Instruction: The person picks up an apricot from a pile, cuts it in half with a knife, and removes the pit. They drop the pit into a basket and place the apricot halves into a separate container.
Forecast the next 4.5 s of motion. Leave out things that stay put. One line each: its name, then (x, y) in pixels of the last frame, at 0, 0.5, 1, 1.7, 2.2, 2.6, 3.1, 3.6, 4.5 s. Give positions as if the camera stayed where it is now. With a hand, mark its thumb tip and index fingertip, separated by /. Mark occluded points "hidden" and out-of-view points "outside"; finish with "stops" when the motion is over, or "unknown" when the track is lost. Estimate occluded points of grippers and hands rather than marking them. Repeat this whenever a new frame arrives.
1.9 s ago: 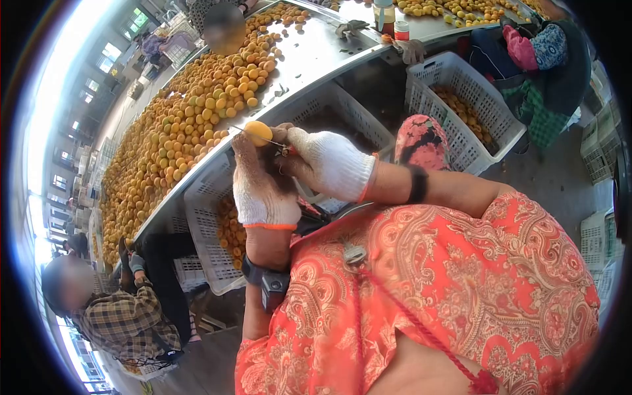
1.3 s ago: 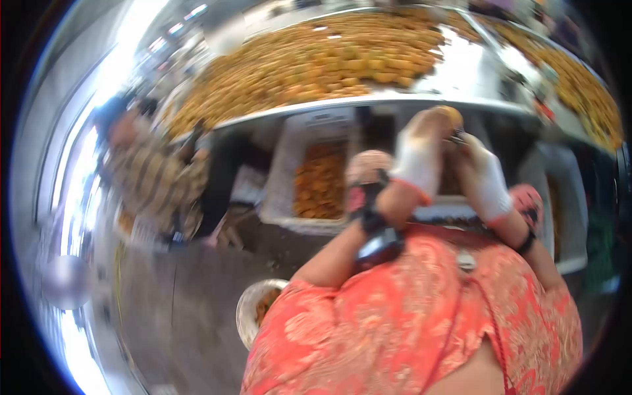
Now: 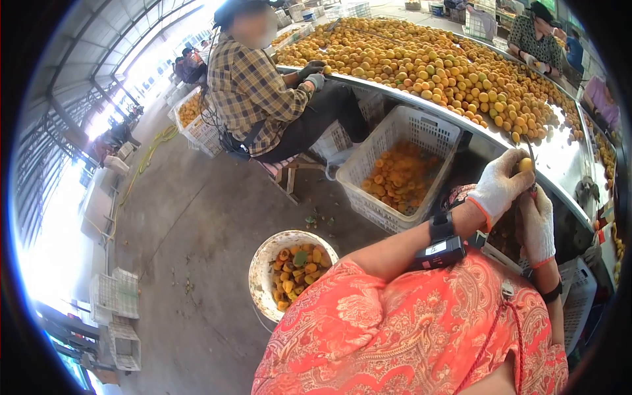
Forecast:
red-handled pitting knife: (534, 178) (535, 180) (534, 179) (535, 178) (533, 181) (534, 180) (536, 181) (544, 194) (543, 206)
orange apricot: (525, 166) (526, 169) (526, 167) (527, 165) (525, 168) (526, 169) (528, 169) (525, 164) (549, 177)
left hand: (531, 173)/(529, 159) (532, 178)/(531, 165) (531, 177)/(530, 164) (531, 175)/(532, 164) (530, 178)/(530, 168) (530, 178)/(531, 168) (532, 180)/(532, 166) (525, 169)/(528, 159) (550, 182)/(551, 177)
right hand: (525, 186)/(518, 191) (524, 192)/(517, 189) (524, 191)/(516, 187) (525, 187)/(520, 192) (522, 193)/(517, 195) (524, 193)/(517, 195) (526, 195)/(520, 195) (535, 200)/(534, 208) (536, 214)/(539, 218)

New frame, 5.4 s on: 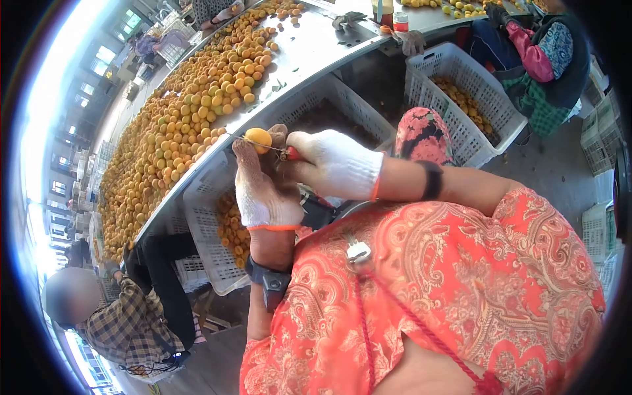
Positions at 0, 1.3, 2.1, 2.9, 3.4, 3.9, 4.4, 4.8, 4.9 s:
red-handled pitting knife: (282, 151) (243, 104) (276, 153) (259, 125) (296, 77) (305, 130) stops
orange apricot: (258, 140) hidden hidden hidden (283, 121) (267, 121) (266, 119) (279, 117) (280, 117)
left hand: (230, 145)/(261, 129) (248, 113)/(278, 99) (293, 152)/(315, 135) (263, 130)/(297, 124) (279, 130)/(289, 114) (269, 129)/(266, 111) (271, 124)/(270, 111) (259, 122)/(293, 111) (256, 122)/(292, 111)
right hand: (285, 171)/(294, 157) (251, 120)/(264, 112) (288, 156)/(290, 139) (270, 136)/(277, 128) (291, 97)/(303, 100) (299, 148)/(315, 150) (299, 150)/(314, 146) (303, 148)/(317, 136) (303, 147)/(317, 135)

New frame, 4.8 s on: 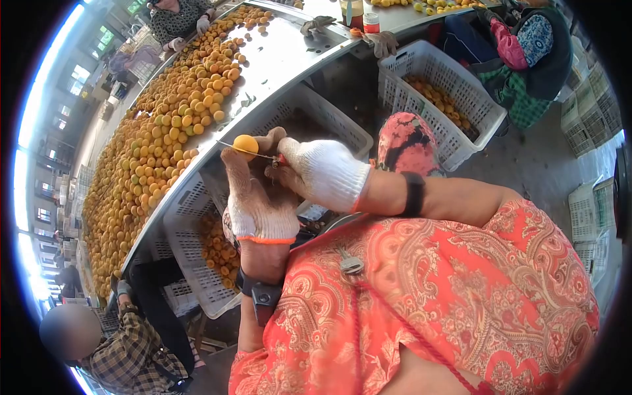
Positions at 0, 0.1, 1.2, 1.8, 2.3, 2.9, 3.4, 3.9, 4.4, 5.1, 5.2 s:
red-handled pitting knife: (274, 158) (274, 157) (242, 124) (239, 130) (244, 139) (247, 171) (253, 193) (261, 213) (274, 182) (293, 119) (295, 116)
orange apricot: (245, 147) (247, 146) (252, 158) hidden hidden hidden hidden hidden hidden (283, 162) (283, 161)
left hand: (224, 156)/(260, 137) (221, 155)/(260, 137) (255, 160)/(261, 159) (247, 159)/(265, 159) (243, 155)/(272, 157) (257, 162)/(289, 152) (270, 172)/(284, 179) (269, 187)/(277, 185) (265, 160)/(285, 172) (297, 161)/(298, 153) (298, 159)/(298, 153)
right hand: (275, 176)/(288, 160) (275, 175)/(289, 158) (234, 144)/(257, 150) (232, 146)/(255, 155) (239, 152)/(261, 150) (254, 181)/(259, 167) (264, 193)/(263, 177) (270, 207)/(268, 190) (283, 192)/(277, 172) (288, 147)/(286, 148) (287, 143)/(284, 147)

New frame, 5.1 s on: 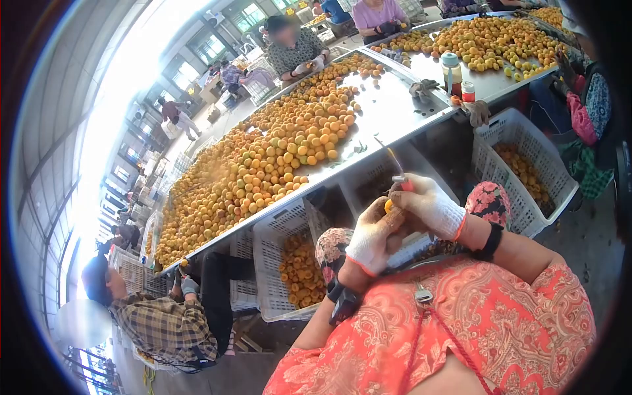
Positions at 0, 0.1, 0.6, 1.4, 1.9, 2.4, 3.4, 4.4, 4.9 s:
red-handled pitting knife: (402, 176) (404, 174) (394, 173) (433, 168) (437, 165) (439, 149) (448, 130) (420, 162) (400, 165)
orange apricot: (389, 205) (390, 204) (391, 205) (400, 209) (403, 211) (403, 205) hidden hidden hidden
yellow-orange apricot: hidden hidden hidden hidden hidden hidden hidden (303, 178) (312, 157)
left hand: (400, 207)/(401, 201) (401, 206)/(401, 202) (399, 213)/(401, 205) (405, 219)/(409, 196) (406, 215)/(408, 210) (409, 207)/(413, 196) (406, 181)/(404, 178) (309, 179)/(303, 184) (310, 159)/(312, 151)
right hand: (395, 196)/(393, 196) (395, 192)/(392, 195) (391, 192)/(394, 191) (408, 131)/(413, 154) (413, 140)/(419, 163) (421, 130)/(425, 152) (432, 121)/(435, 138) (408, 164)/(416, 172) (394, 170)/(399, 178)

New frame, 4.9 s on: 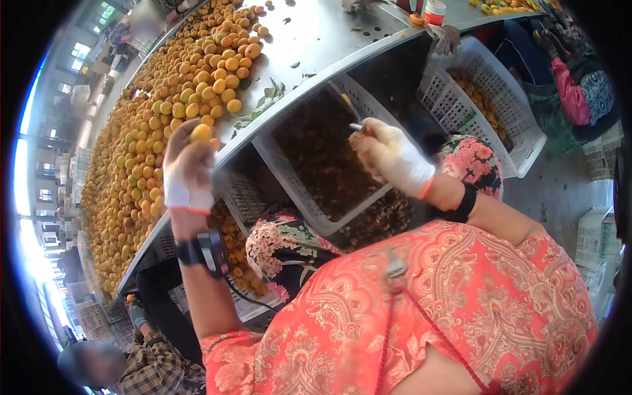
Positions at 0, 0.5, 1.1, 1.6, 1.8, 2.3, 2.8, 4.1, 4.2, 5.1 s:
red-handled pitting knife: (360, 125) (365, 204) (395, 221) (385, 210) (377, 201) (381, 194) (394, 192) (393, 190) (392, 189) (448, 166)
yellow-orange apricot: (201, 134) (303, 191) (348, 208) (355, 202) (363, 198) (357, 179) (387, 177) (372, 169) (371, 167) hidden
left hand: (199, 142)/(200, 123) (318, 226)/(293, 154) (365, 231)/(339, 174) (365, 218)/(340, 163) (349, 213)/(354, 164) (327, 175)/(345, 141) (365, 183)/(393, 157) (345, 165)/(380, 158) (344, 164)/(377, 160) (390, 185)/(416, 186)
right hand: (351, 136)/(360, 148) (358, 235)/(364, 223) (387, 257)/(390, 237) (377, 238)/(385, 219) (373, 227)/(381, 208) (378, 217)/(384, 198) (389, 216)/(392, 196) (391, 213)/(384, 181) (389, 211)/(386, 179) (440, 204)/(440, 182)

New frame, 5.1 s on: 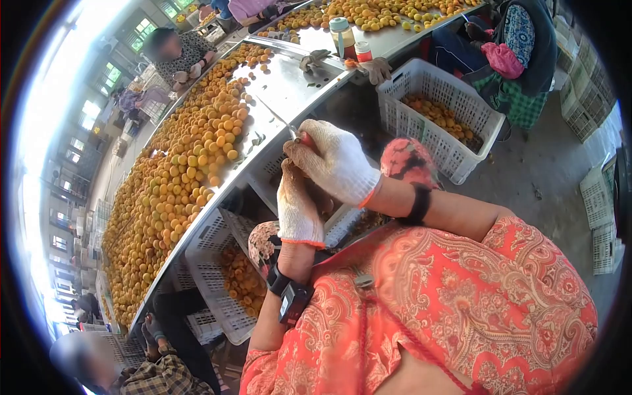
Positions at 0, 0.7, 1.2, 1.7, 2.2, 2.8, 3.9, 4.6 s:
red-handled pitting knife: (295, 132) (285, 155) (293, 164) (298, 167) (328, 121) (348, 103) (335, 130) (338, 110)
yellow-orange apricot: hidden hidden (312, 193) (302, 178) (315, 179) (308, 183) (321, 191) (324, 192)
left hand: (288, 158)/(311, 159) (279, 165)/(312, 156) (294, 165)/(323, 187) (286, 167)/(315, 174) (295, 171)/(325, 159) (305, 179)/(315, 169) (325, 178)/(327, 175) (340, 197)/(338, 186)
right hand: (290, 147)/(304, 145) (288, 170)/(295, 162) (293, 176)/(298, 165) (301, 192)/(304, 164) (313, 134)/(310, 146) (310, 110)/(323, 126) (292, 132)/(303, 150) (294, 117)/(308, 134)

